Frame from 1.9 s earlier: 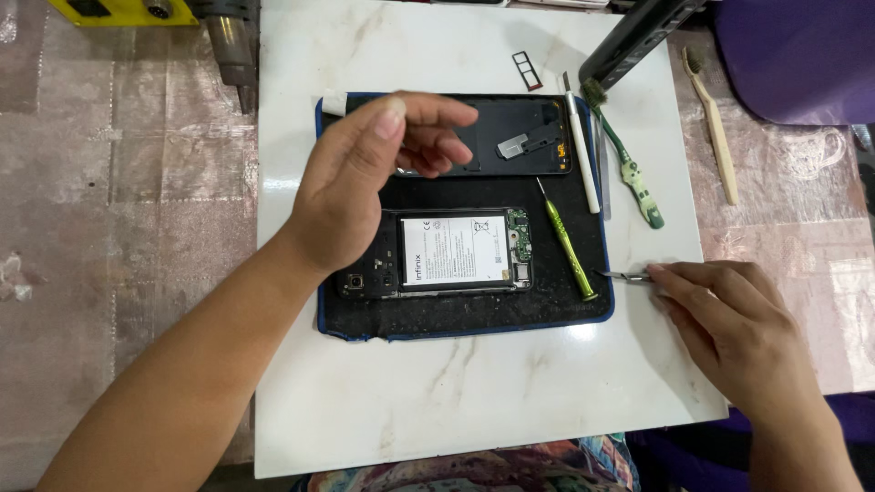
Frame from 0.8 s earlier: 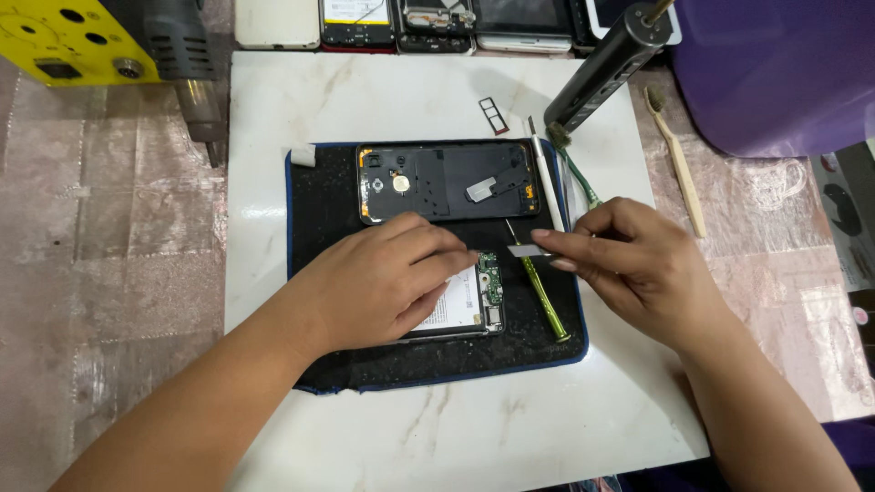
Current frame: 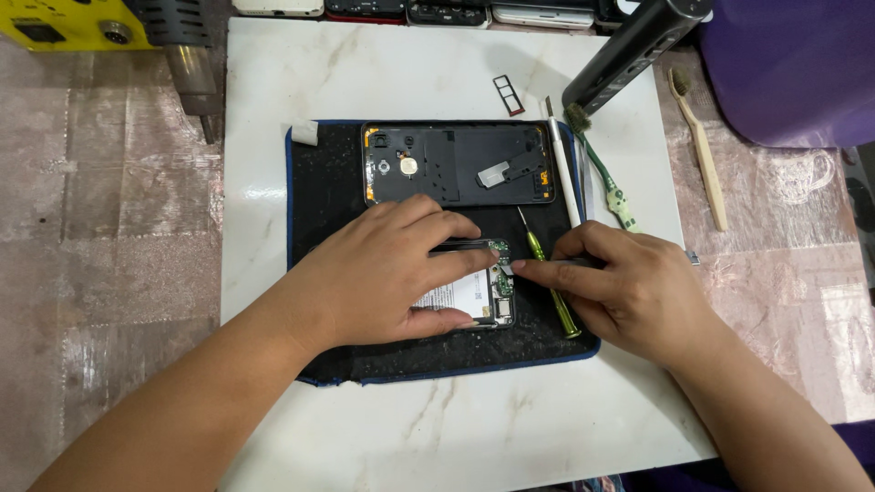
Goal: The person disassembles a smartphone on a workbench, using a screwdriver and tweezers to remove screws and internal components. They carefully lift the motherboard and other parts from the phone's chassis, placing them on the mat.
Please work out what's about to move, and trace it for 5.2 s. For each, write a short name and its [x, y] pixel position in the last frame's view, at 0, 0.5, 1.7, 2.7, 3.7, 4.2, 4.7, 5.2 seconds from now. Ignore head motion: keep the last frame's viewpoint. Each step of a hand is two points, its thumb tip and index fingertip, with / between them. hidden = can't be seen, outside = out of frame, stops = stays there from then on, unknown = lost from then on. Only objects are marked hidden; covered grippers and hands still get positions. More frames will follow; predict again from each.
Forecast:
flat metal pry blade: [588, 262] [586, 260] [598, 253] [582, 260] [607, 250] [588, 262] [578, 258] [595, 257]
left hand: [468, 327]/[485, 260] [470, 326]/[487, 259] [468, 322]/[487, 252] [474, 323]/[497, 244] [474, 323]/[492, 243] [469, 321]/[487, 260] [469, 319]/[487, 271] [466, 318]/[492, 259]
right hand: [562, 285]/[518, 268] [559, 283]/[514, 263] [563, 273]/[528, 257] [560, 271]/[518, 255] [570, 274]/[540, 252] [562, 278]/[516, 262] [556, 275]/[516, 257] [555, 272]/[522, 253]

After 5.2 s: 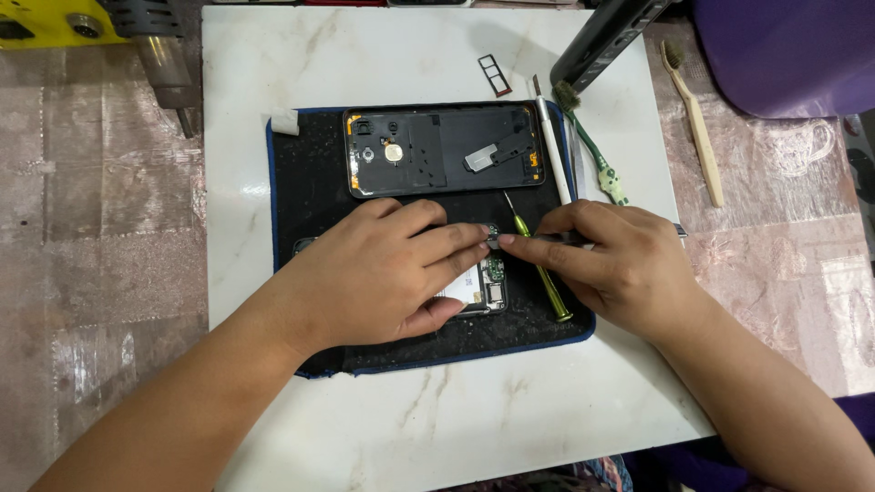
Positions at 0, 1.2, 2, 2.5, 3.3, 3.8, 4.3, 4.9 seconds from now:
flat metal pry blade: [581, 242] [584, 249] [577, 250] [582, 248] [584, 239] [612, 233] [610, 269] [589, 263]
small green circuit board: [492, 258] [492, 258] [492, 258] [492, 258] [494, 248] [491, 224] [504, 224] [528, 262]
left hand: [452, 309]/[478, 247] [454, 309]/[486, 229] [453, 310]/[473, 242] [454, 310]/[481, 231] [462, 306]/[489, 258] [457, 285]/[492, 234] [455, 292]/[499, 233] [466, 289]/[497, 259]
right hand: [543, 259]/[508, 241] [565, 274]/[525, 263] [564, 278]/[521, 262] [558, 277]/[522, 263] [559, 252]/[532, 240] [578, 225]/[560, 206] [568, 252]/[568, 229] [548, 256]/[548, 244]

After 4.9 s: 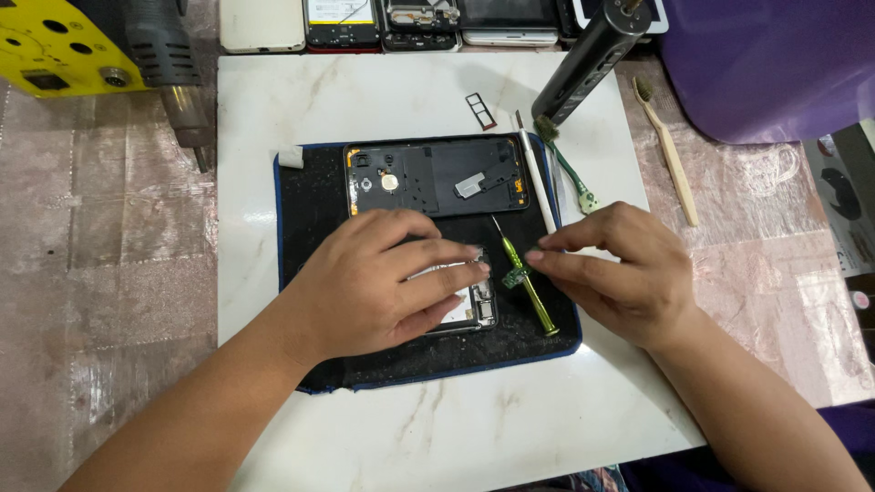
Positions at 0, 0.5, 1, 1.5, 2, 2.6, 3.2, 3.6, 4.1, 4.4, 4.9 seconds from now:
flat metal pry blade: [578, 293] [563, 309] stops
small green circuit board: [518, 275] [552, 282] [559, 211] [480, 158] stops
left hand: [460, 300]/[487, 271] [449, 303]/[449, 272] [447, 356]/[447, 266] [448, 354]/[446, 270] [448, 348]/[446, 268] [453, 341]/[449, 238] [444, 353]/[441, 237] [440, 362]/[443, 237] [437, 333]/[440, 251] [401, 254]/[397, 265] [377, 222]/[363, 232]
right hand: [536, 269]/[536, 257] [557, 287]/[575, 300] [577, 221]/[590, 226] [510, 181]/[492, 166] [572, 279]/[560, 260] [584, 301]/[565, 281] [563, 315]/[522, 295] [562, 286]/[532, 270] [617, 282]/[603, 281] [586, 294]/[578, 289] [517, 303]/[496, 285]

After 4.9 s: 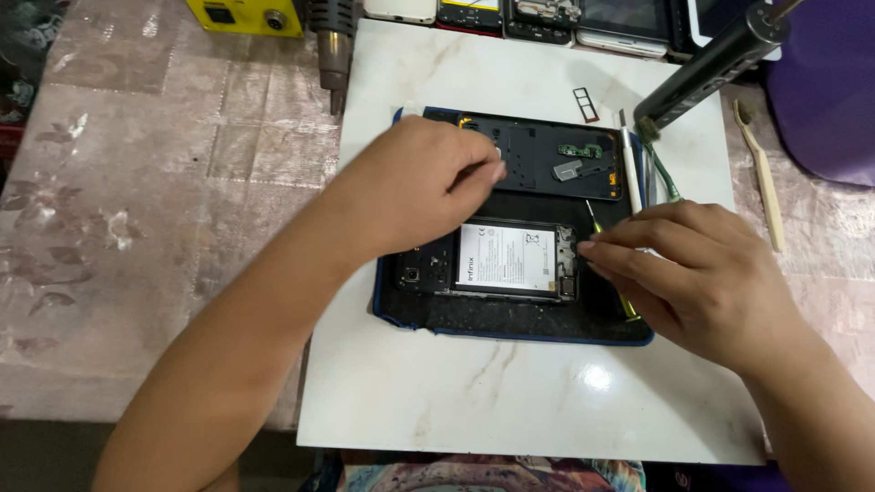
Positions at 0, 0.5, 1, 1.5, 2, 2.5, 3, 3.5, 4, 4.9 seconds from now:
yellow-green screwdriver: [619, 290] [619, 290] [619, 290] [619, 290] [632, 209] [534, 186] [537, 182] [541, 179] [539, 185] [558, 172]
opened phone chassis with white battery: [485, 260] [495, 257] [529, 272] [533, 270] stops
left hand: [498, 171]/[477, 183] [425, 318]/[453, 201] [474, 317]/[494, 208] [477, 317]/[498, 202] [483, 311]/[499, 192] [485, 315]/[497, 183] [485, 320]/[495, 174] stops
right hand: [607, 272]/[593, 249] [539, 311]/[531, 223] [621, 277]/[620, 213] [647, 268]/[649, 251] [673, 243]/[678, 226] [557, 198]/[562, 162] [521, 224]/[559, 150] [514, 224]/[570, 160] [527, 215]/[556, 171] [533, 202]/[561, 176]

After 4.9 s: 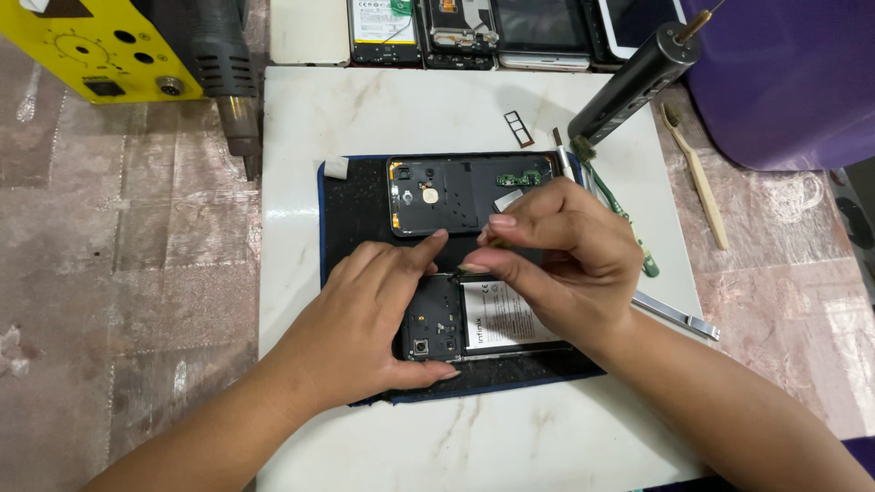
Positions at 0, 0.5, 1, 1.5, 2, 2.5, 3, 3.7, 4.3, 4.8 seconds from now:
yellow-green screwdriver: [489, 246] [463, 267] [471, 253] [459, 272] [460, 276] [459, 274] [457, 273] [465, 273] [476, 264] [496, 252]
left hand: [450, 379]/[436, 228] [456, 373]/[440, 232] [452, 370]/[440, 231] [453, 380]/[440, 270] [454, 382]/[440, 277] [454, 380]/[441, 273] [453, 380]/[437, 283] [455, 375]/[440, 285] [456, 374]/[441, 286] [448, 328]/[436, 285]
right hand: [475, 260]/[498, 233] [464, 290]/[468, 250] [485, 266]/[476, 217] [468, 292]/[463, 264] [470, 294]/[467, 270] [476, 286]/[465, 266] [483, 278]/[466, 267] [469, 294]/[466, 255] [471, 276]/[476, 235] [489, 273]/[510, 218]

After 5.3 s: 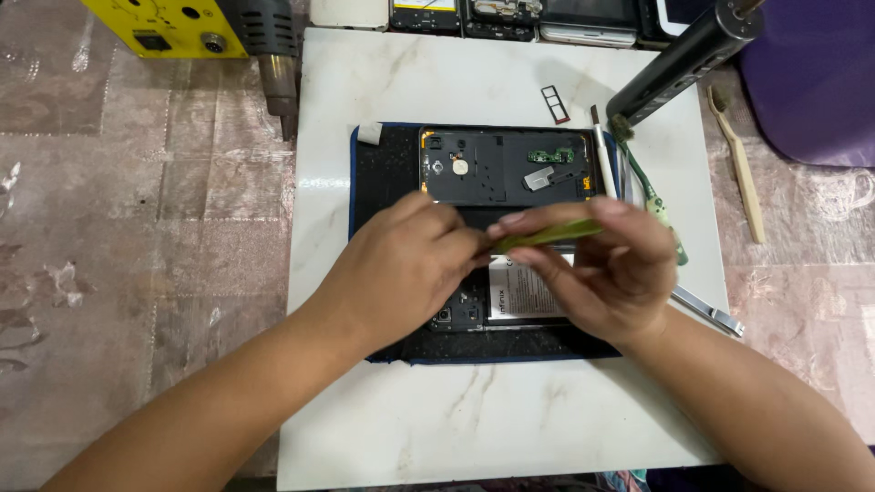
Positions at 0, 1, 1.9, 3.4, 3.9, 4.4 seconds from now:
yellow-green screwdriver: [541, 236] [520, 231] [511, 243] hidden hidden [478, 263]
left hand: [472, 265]/[468, 252] [434, 373]/[452, 242] [444, 358]/[455, 239] [479, 276]/[494, 259] [481, 287]/[490, 270] [450, 276]/[464, 267]
right hand: [525, 254]/[600, 202] [508, 259]/[529, 190] [499, 265]/[516, 209] [507, 264]/[481, 242] [510, 272]/[483, 261] [496, 268]/[488, 245]

